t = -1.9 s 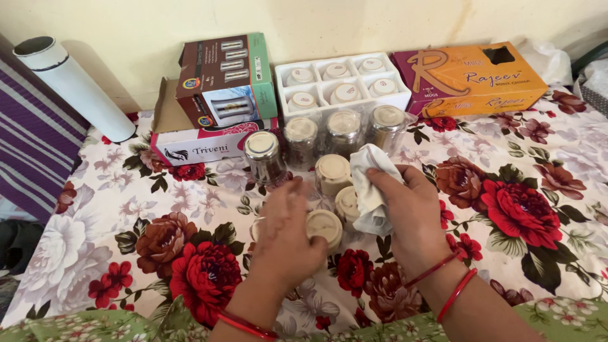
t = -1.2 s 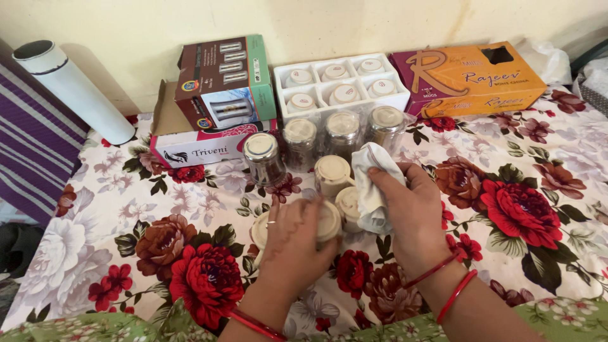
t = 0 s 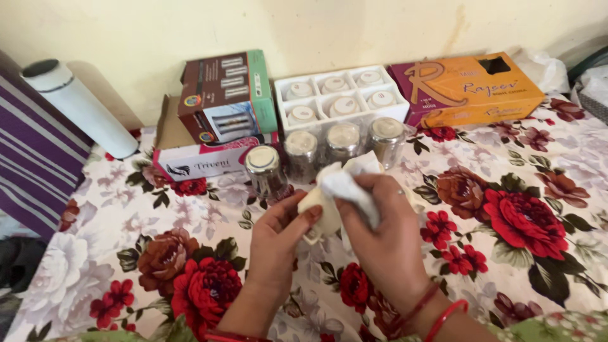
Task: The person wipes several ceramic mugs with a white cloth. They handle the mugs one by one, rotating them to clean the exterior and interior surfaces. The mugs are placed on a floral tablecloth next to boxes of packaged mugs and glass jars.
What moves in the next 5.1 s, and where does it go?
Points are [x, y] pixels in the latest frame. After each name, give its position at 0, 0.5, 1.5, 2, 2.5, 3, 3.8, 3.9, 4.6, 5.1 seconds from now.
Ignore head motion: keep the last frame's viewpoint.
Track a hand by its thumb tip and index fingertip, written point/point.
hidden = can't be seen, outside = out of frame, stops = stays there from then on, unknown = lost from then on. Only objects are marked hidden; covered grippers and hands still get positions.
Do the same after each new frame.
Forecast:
white cloth: [346, 184] [368, 193] [334, 216] [297, 259] [344, 216] [338, 227] [325, 228] [326, 229] [327, 222] [352, 233]
cream ceramic mug with brown pattern: [321, 213] [333, 215] [307, 206] [312, 206] [305, 211] [308, 252] [307, 260] [307, 258] [302, 242] [312, 244]
left hand: [312, 212]/[309, 195] [321, 218]/[316, 196] [293, 202]/[301, 204] [287, 198]/[297, 209] [290, 208]/[299, 218] [283, 244]/[299, 241] [299, 248]/[301, 233] [299, 248]/[303, 237] [287, 243]/[297, 231] [270, 237]/[302, 254]
right hand: [342, 202]/[353, 183] [361, 183]/[361, 179] [326, 235]/[337, 219] [305, 289]/[309, 260] [343, 244]/[351, 218] [335, 248]/[342, 232] [328, 255]/[337, 228] [325, 252]/[336, 226] [326, 250]/[335, 222] [349, 219]/[342, 206]

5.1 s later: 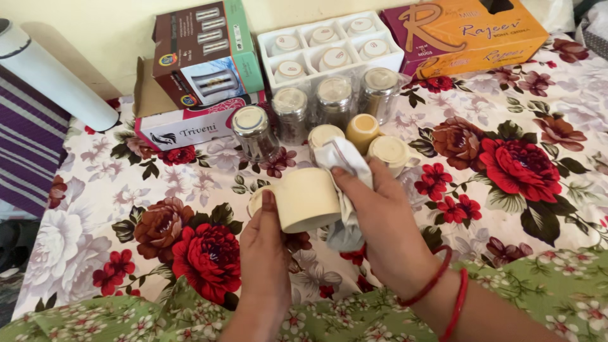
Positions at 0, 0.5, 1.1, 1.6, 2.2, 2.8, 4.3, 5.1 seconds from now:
white cloth: [346, 185] [326, 161] [347, 208] [351, 162] [326, 187] [346, 204] [303, 175] [290, 182]
cream ceramic mug with brown pattern: [307, 199] [315, 209] [307, 193] [318, 202] [309, 209] [313, 195] [298, 211] [298, 219]
left hand: [263, 195]/[297, 211] [286, 201]/[310, 218] [292, 209]/[304, 207] [280, 197]/[296, 207] [290, 203]/[296, 204] [267, 209]/[275, 203] [322, 226]/[300, 192] [325, 229]/[301, 188]
right hand: [343, 171]/[336, 158] [317, 177]/[324, 153] [346, 170]/[321, 175] [360, 147]/[348, 142] [338, 194]/[342, 171] [349, 169]/[340, 168] [322, 202]/[311, 170] [315, 210]/[302, 186]

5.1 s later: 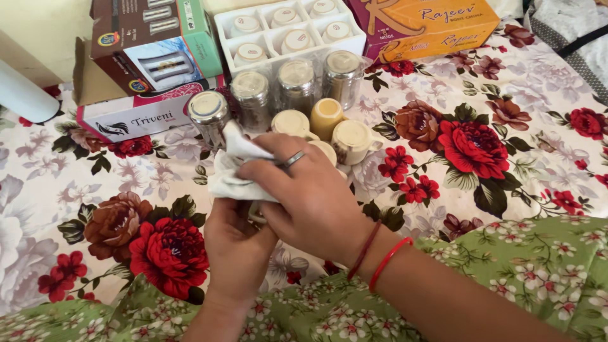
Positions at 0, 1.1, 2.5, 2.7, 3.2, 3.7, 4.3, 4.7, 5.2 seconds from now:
white cloth: [236, 168] [237, 167] [269, 153] [305, 157] [310, 161] [307, 170] [259, 179] [269, 184] [277, 200]
cream ceramic mug with brown pattern: [253, 207] [257, 212] [265, 205] [285, 182] [283, 167] [265, 178] [258, 206] [253, 201] [258, 200]
left hand: [281, 216]/[255, 174] [289, 208]/[255, 167] [302, 216]/[262, 172] [298, 212]/[264, 171] [286, 199]/[253, 160] [229, 188]/[248, 166] [214, 183]/[252, 191] [221, 184]/[256, 190] [230, 178]/[259, 191]
right hand: [266, 196]/[248, 172] [256, 194]/[243, 164] [269, 166]/[276, 140] [304, 136]/[285, 139] [313, 139]/[300, 134] [304, 162]/[300, 149] [299, 197]/[275, 204] [267, 202]/[256, 193] [274, 209]/[258, 199]

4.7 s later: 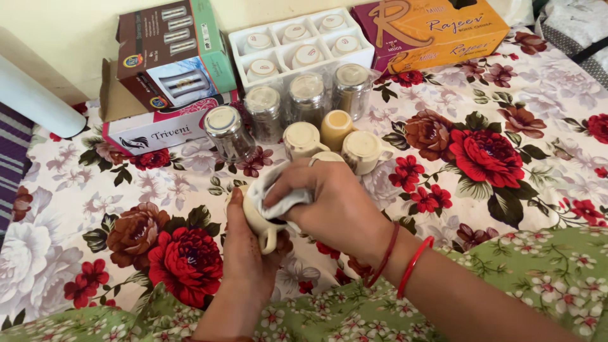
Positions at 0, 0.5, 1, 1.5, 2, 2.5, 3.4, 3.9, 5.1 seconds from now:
white cloth: [280, 194] [288, 209] [310, 216] [270, 211] [317, 191] [314, 182] [310, 199] [280, 169] [289, 194]
cream ceramic mug with brown pattern: [265, 211] [270, 209] [275, 202] [268, 216] [263, 196] [289, 209] [262, 194] [283, 213] [253, 196]
left hand: [235, 194]/[268, 200] [244, 188]/[271, 201] [252, 191]/[271, 187] [244, 193]/[275, 210] [239, 187]/[252, 186] [271, 198]/[284, 188] [230, 193]/[254, 185] [254, 206]/[269, 184] [218, 191]/[239, 180]
right hand: [279, 211]/[269, 203] [286, 218]/[270, 209] [293, 195]/[283, 180] [292, 218]/[272, 218] [317, 163]/[312, 161] [297, 165]/[302, 153] [302, 171]/[300, 168] [285, 182]/[286, 165] [297, 202]/[286, 191]

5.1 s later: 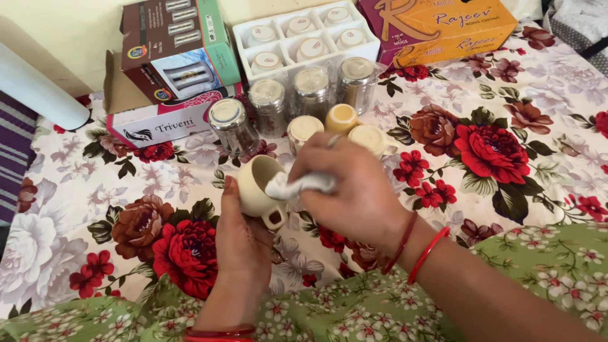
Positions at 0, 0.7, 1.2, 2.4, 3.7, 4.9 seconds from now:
white cloth: [299, 185] [279, 161] [298, 150] [292, 168] [298, 171] [278, 182]
cream ceramic mug with brown pattern: [261, 188] [273, 190] [278, 180] [294, 200] [288, 195] [287, 209]
left hand: [226, 182]/[246, 172] [287, 193]/[273, 173] [298, 192]/[260, 170] [319, 215]/[279, 173] [313, 202]/[270, 166] [310, 210]/[284, 178]
right hand: [307, 194]/[296, 183] [297, 180]/[294, 163] [298, 155]/[300, 139] [305, 180]/[300, 163] [316, 181]/[313, 169] [297, 192]/[290, 181]

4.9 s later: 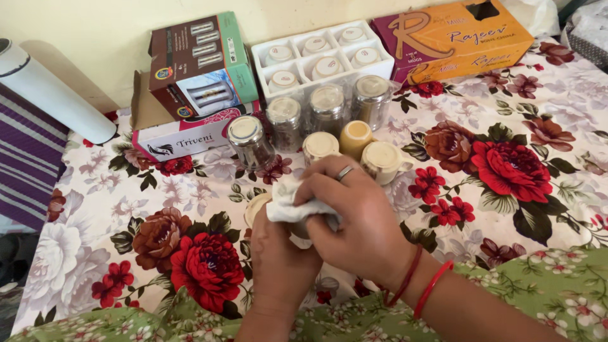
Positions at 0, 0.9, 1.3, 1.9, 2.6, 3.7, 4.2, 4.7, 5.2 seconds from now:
white cloth: [293, 202] [322, 176] [339, 222] [293, 191] [309, 172] [297, 203] [340, 229] [345, 164] [332, 177]
cream ceramic mug with brown pattern: [300, 226] [324, 216] [298, 200] [286, 215] [294, 208] [276, 202] [285, 197] [318, 216] [313, 219]
left hand: [323, 228]/[297, 196] [337, 240]/[281, 177] [322, 222]/[262, 180] [312, 221]/[280, 195] [291, 214]/[293, 191] [255, 190]/[286, 205] [285, 199]/[269, 185] [331, 241]/[304, 192] [323, 236]/[296, 197]
right hand: [310, 212]/[304, 202] [328, 178]/[333, 167] [329, 195]/[309, 194] [303, 193]/[305, 174] [312, 176]/[314, 166] [315, 224]/[297, 222] [322, 197]/[310, 200] [353, 166]/[359, 151] [338, 203]/[339, 161]

